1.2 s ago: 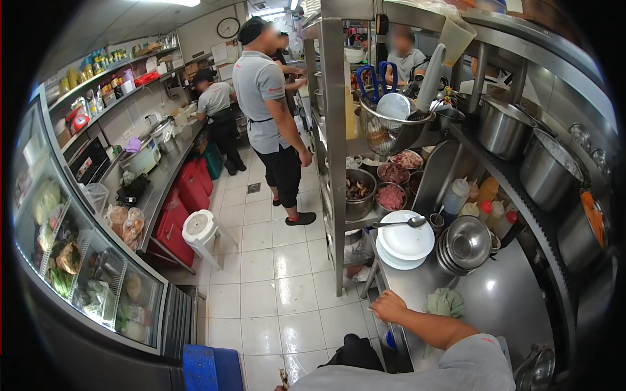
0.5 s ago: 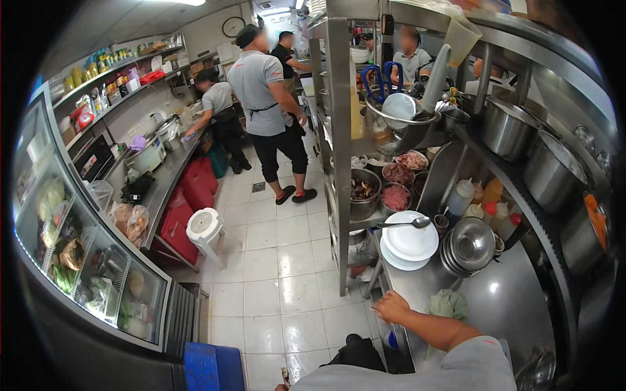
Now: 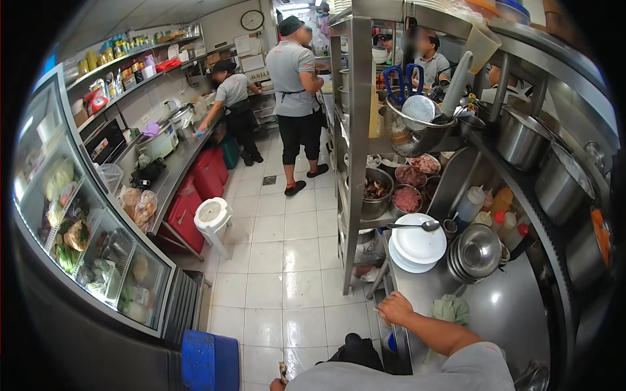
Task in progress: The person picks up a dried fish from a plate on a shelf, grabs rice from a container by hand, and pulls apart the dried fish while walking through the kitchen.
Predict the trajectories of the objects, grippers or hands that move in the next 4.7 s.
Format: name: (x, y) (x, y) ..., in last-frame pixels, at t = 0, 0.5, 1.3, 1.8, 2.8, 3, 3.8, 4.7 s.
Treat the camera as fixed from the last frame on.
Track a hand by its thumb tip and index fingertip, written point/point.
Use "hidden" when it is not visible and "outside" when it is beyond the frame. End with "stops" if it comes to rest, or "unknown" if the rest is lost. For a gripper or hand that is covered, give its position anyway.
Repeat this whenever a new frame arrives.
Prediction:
right hand: (382, 311)/(384, 308) (359, 296)/(361, 292) outside (333, 284)/(317, 275) (381, 310)/(386, 309) (382, 309)/(386, 309) (381, 308)/(383, 308) outside

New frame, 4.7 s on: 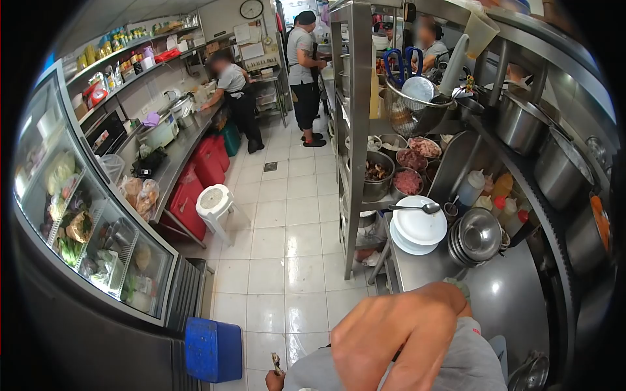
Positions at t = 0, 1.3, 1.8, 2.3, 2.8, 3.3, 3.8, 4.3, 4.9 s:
dried fish: (276, 362) (273, 358) (279, 349) (281, 353) (282, 351) (283, 351) (283, 351) (283, 352) (270, 339)
left hand: (285, 372)/(279, 374) (280, 366)/(272, 367) (284, 358)/(275, 358) (289, 361)/(283, 363) (288, 358)/(279, 359) (288, 359)/(281, 361) (287, 359)/(280, 360) (286, 360)/(280, 361) (282, 350)/(276, 350)
right hand: outside (383, 300)/(387, 297) (382, 295)/(386, 294) stops

